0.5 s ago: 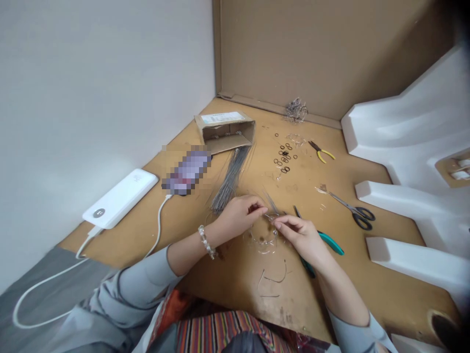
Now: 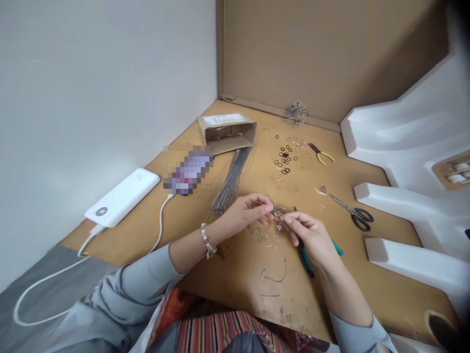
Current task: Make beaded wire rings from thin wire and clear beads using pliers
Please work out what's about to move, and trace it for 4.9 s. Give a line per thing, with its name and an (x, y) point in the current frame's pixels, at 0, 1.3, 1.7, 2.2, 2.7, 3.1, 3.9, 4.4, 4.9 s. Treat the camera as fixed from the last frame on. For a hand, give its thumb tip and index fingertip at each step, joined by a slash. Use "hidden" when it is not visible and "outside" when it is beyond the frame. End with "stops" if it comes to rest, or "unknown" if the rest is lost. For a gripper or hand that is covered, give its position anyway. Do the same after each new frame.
beaded wire ring: (269, 225) (266, 219) (265, 221) (267, 228) (267, 228) (266, 230) (264, 232) (261, 237) (261, 239)
left hand: (274, 208)/(272, 208) (272, 206)/(270, 203) (271, 202)/(270, 206) (269, 205)/(267, 210) (268, 206)/(264, 211) (270, 207)/(265, 211) (271, 205)/(265, 213) (272, 209)/(264, 216) (272, 213)/(268, 219)
right hand: (285, 218)/(280, 221) (289, 214)/(284, 217) (287, 216)/(281, 219) (281, 219)/(277, 224) (298, 217)/(292, 218) (303, 210)/(297, 211) (296, 219)/(289, 219) (277, 226)/(272, 229) (278, 228)/(275, 234)

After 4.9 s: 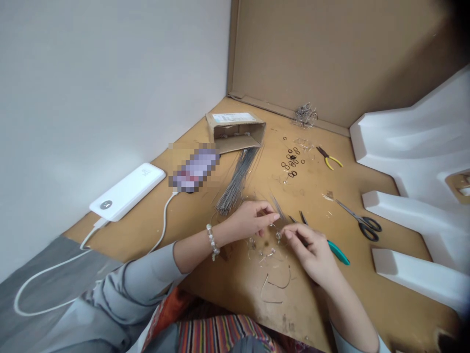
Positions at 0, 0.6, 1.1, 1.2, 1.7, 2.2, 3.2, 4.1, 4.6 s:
beaded wire ring: (267, 243) (273, 246) (273, 241) (274, 240) (277, 240) (277, 241) stops
left hand: (280, 218)/(274, 223) (282, 233)/(282, 233) (278, 221)/(281, 224) (277, 219)/(281, 221) (278, 220)/(286, 222) (274, 220)/(285, 222) (271, 221)/(269, 228) (274, 222)/(273, 227) (278, 217)/(277, 222)
right hand: (285, 233)/(281, 239) (283, 233)/(283, 240) (291, 223)/(293, 210) (287, 226)/(288, 213) (283, 227)/(282, 231) (283, 229)/(281, 232) (283, 230)/(283, 228) (284, 231)/(282, 229) (281, 232)/(278, 230)

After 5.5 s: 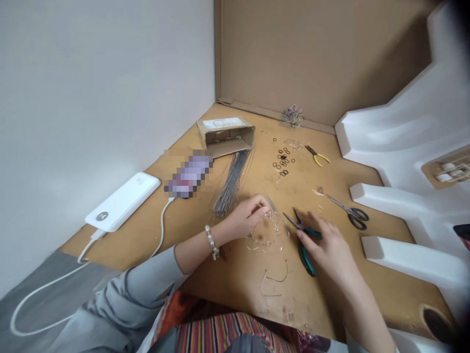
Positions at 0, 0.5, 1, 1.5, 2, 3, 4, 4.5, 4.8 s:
green-handled pliers: (302, 230) (302, 237) (300, 254) (285, 247) (290, 249) (294, 249) (299, 252) stops
right hand: (298, 232)/(303, 216) (313, 247)/(310, 227) (322, 257)/(313, 236) (313, 248)/(313, 233) (318, 249)/(316, 233) (318, 249)/(315, 231) (321, 251)/(317, 232) (321, 252)/(319, 232) (323, 252)/(322, 232)

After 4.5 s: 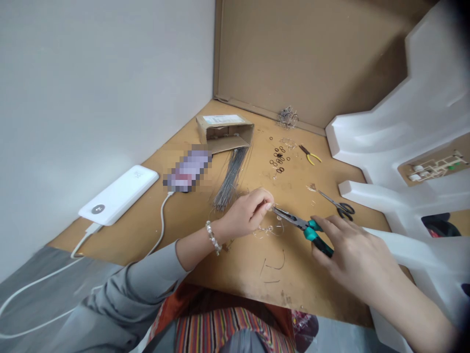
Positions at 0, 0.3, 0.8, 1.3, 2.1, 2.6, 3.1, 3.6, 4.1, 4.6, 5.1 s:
beaded wire ring: (269, 221) (269, 220) (266, 216) (267, 216) (268, 218) (269, 221) (271, 221) (268, 221) (266, 226) (269, 243) (273, 228)
green-handled pliers: (308, 228) (309, 229) (312, 230) (309, 228) (310, 230) (312, 230) (309, 228) (320, 233) (316, 228) (295, 210) (307, 207)
left hand: (268, 205)/(271, 208) (268, 206)/(272, 209) (267, 206)/(271, 209) (267, 207)/(272, 210) (266, 208)/(272, 210) (267, 206)/(271, 208) (267, 204)/(270, 204) (265, 193)/(264, 197) (271, 201)/(266, 205) (283, 218)/(274, 217) (278, 215)/(277, 213)
right hand: (317, 239)/(315, 221) (319, 238)/(318, 221) (320, 241)/(321, 221) (318, 236)/(318, 219) (318, 239)/(318, 223) (320, 241)/(317, 224) (318, 238)/(318, 222) (328, 244)/(326, 223) (324, 243)/(318, 225) (282, 221)/(286, 215) (289, 208)/(294, 206)

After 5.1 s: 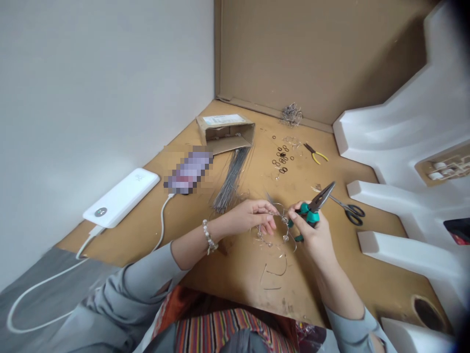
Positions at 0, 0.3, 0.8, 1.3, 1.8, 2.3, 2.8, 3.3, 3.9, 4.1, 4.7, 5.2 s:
beaded wire ring: (273, 233) (274, 234) (271, 241) (269, 231) (270, 233) (271, 232) (276, 233) (273, 226) (259, 222) (263, 221) (272, 220) (277, 212)
green-handled pliers: (310, 211) (309, 213) (300, 218) (306, 227) (294, 234) (293, 236) (292, 241) (295, 242) (291, 235) (293, 230) (305, 219) (306, 219)
left hand: (278, 219)/(278, 217) (274, 222)/(276, 220) (276, 220)/(273, 222) (273, 210)/(268, 212) (274, 210)/(269, 213) (273, 211)/(270, 213) (273, 212)/(271, 215) (272, 205)/(268, 207) (273, 211)/(267, 216) (271, 205)/(266, 210) (270, 204)/(267, 205) (267, 199)/(269, 200)
right hand: (290, 212)/(296, 210) (290, 214)/(295, 212) (282, 220)/(285, 219) (298, 229)/(299, 223) (291, 240)/(290, 231) (291, 241)/(292, 231) (288, 245)/(291, 242) (293, 248)/(291, 241) (293, 243)/(282, 232) (295, 236)/(288, 226) (301, 216)/(300, 209) (286, 207)/(279, 200)

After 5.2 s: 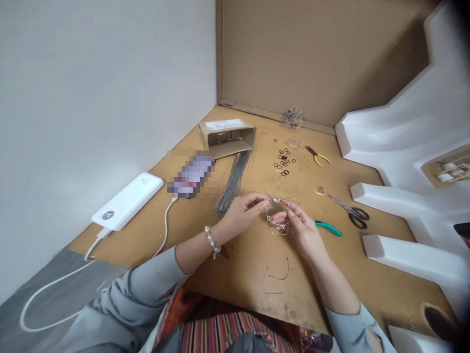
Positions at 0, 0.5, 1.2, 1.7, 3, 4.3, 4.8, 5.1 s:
beaded wire ring: (278, 215) (279, 217) (277, 218) (279, 216) (286, 222) (275, 213) (285, 222) (285, 222)
left hand: (268, 203)/(269, 203) (272, 210)/(273, 208) (268, 210)/(272, 201) (273, 239)/(278, 198) (280, 240)/(285, 224) (276, 225)/(272, 216) (278, 240)/(282, 221) (278, 240)/(281, 217)
right hand: (287, 210)/(280, 204) (285, 214)/(279, 205) (281, 232)/(284, 235) (276, 234)/(275, 229) (272, 235)/(300, 200) (277, 227)/(285, 198) (269, 235)/(284, 208) (269, 235)/(284, 208)

